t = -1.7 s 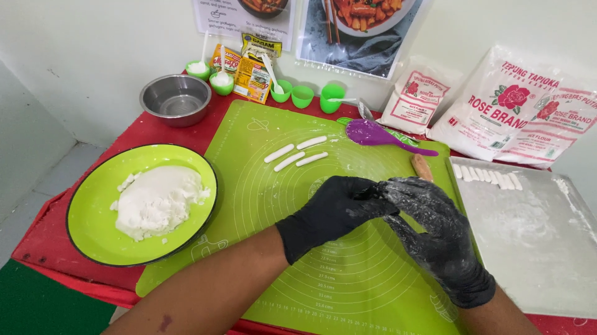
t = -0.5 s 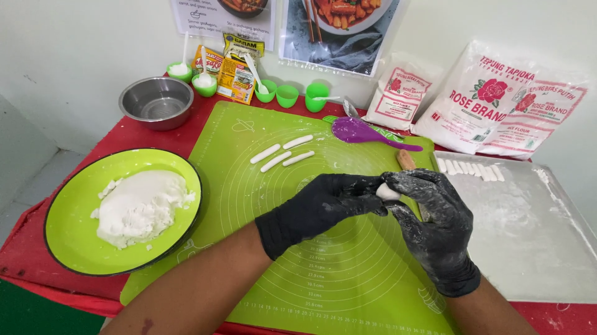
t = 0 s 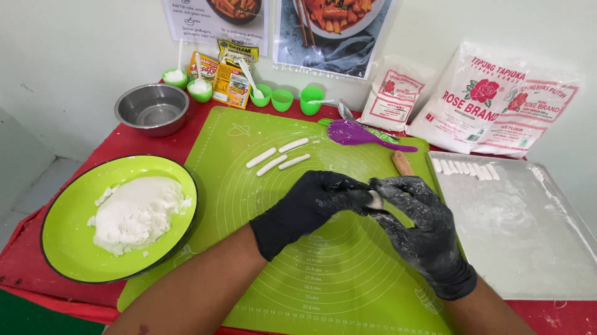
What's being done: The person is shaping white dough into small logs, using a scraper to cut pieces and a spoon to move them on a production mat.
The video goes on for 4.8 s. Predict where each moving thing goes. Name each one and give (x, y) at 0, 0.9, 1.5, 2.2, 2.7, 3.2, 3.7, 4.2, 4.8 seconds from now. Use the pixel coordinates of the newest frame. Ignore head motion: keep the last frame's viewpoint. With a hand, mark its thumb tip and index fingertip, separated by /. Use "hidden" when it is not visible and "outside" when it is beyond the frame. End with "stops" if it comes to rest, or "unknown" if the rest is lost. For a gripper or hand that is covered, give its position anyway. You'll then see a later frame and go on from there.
small white dough piece: (374, 199) (367, 224) (367, 224) hidden hidden hidden hidden hidden hidden
left hand: (368, 201)/(371, 186) (330, 136)/(333, 128) (348, 334)/(357, 284) (349, 311)/(366, 286) (344, 306)/(366, 285) (342, 310)/(366, 285) (350, 310)/(364, 286) (349, 308)/(364, 286) (345, 307)/(365, 286)
right hand: (370, 205)/(376, 184) (361, 238)/(349, 211) (388, 289)/(378, 253) (387, 235)/(370, 221) (382, 269)/(373, 231) (370, 285)/(372, 227) (324, 159)/(313, 120) (359, 233)/(348, 191) (378, 281)/(371, 224)

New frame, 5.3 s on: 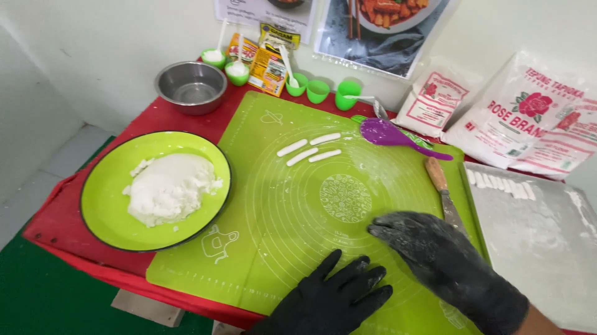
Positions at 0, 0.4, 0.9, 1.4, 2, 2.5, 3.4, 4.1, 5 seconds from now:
left hand: (364, 308)/(386, 292) (313, 314)/(317, 264) (297, 301)/(294, 251) (296, 301)/(294, 251) (297, 301)/(293, 250) (297, 299)/(295, 249) (300, 300)/(297, 249) (299, 299)/(296, 250) (363, 315)/(353, 248)
right hand: (404, 257)/(375, 233) (365, 247)/(346, 223) (353, 271)/(337, 225) (283, 237)/(265, 188) (307, 243)/(285, 204) (386, 260)/(359, 236) (325, 194)/(323, 142) (382, 259)/(370, 212) (333, 185)/(323, 139)

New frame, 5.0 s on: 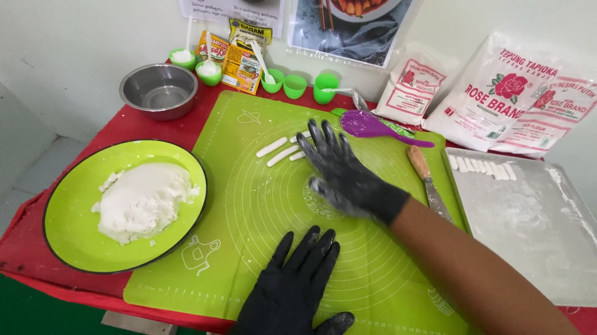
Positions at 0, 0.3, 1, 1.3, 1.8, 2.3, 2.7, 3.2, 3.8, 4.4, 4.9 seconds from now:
small white dough piece: hidden (343, 189) (384, 230) (384, 230) (384, 232) (359, 208) (341, 190) (377, 227) (352, 208) (329, 191) (382, 230)
right hand: (312, 183)/(300, 136) (322, 141)/(314, 93) (412, 260)/(423, 214) (380, 249)/(393, 203) (377, 251)/(380, 217) (315, 197)/(305, 148) (325, 132)/(319, 88) (397, 277)/(386, 239) (316, 211)/(303, 166) (325, 202)/(310, 151) (406, 269)/(394, 227)

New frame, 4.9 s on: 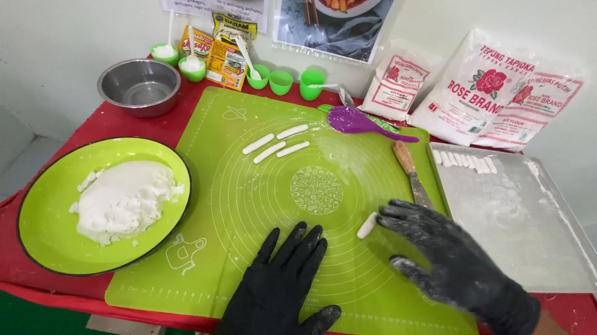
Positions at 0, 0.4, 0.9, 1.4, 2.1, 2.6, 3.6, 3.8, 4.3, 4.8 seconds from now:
small white dough piece: (368, 224) (341, 204) (309, 181) (326, 204) (311, 192) (300, 183) hidden hidden (293, 188) (343, 217)
left hand: (337, 309)/(325, 243) (337, 308)/(323, 242) (334, 305)/(323, 243) (335, 309)/(323, 242) (336, 308)/(322, 242) (334, 306)/(323, 242) (334, 298)/(308, 229) stops
right hand: (391, 261)/(380, 221) (308, 221)/(293, 169) (276, 122)/(264, 67) (348, 247)/(331, 211) (297, 206)/(282, 156) (276, 139)/(259, 84) (317, 242)/(302, 183) (264, 179)/(257, 130) (280, 171)/(268, 118) (384, 257)/(378, 235)

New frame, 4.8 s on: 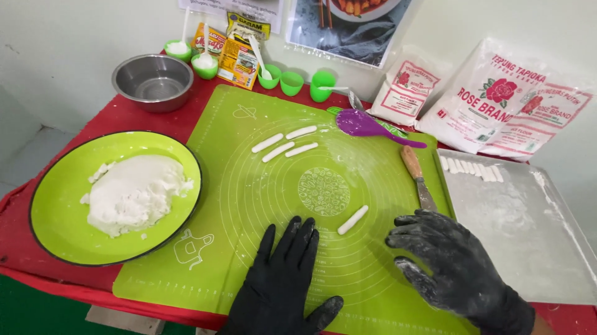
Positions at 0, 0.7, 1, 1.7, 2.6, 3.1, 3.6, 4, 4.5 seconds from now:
small white dough piece: (353, 220) (321, 194) (310, 185) (297, 187) (289, 171) (287, 164) stops
right hand: (393, 261)/(388, 239) (266, 174)/(249, 125) (277, 123)/(263, 81) (317, 238)/(300, 188) (303, 218)/(289, 175) (303, 188)/(291, 141) (295, 214)/(282, 170) (305, 193)/(289, 144) (335, 178)/(329, 161)

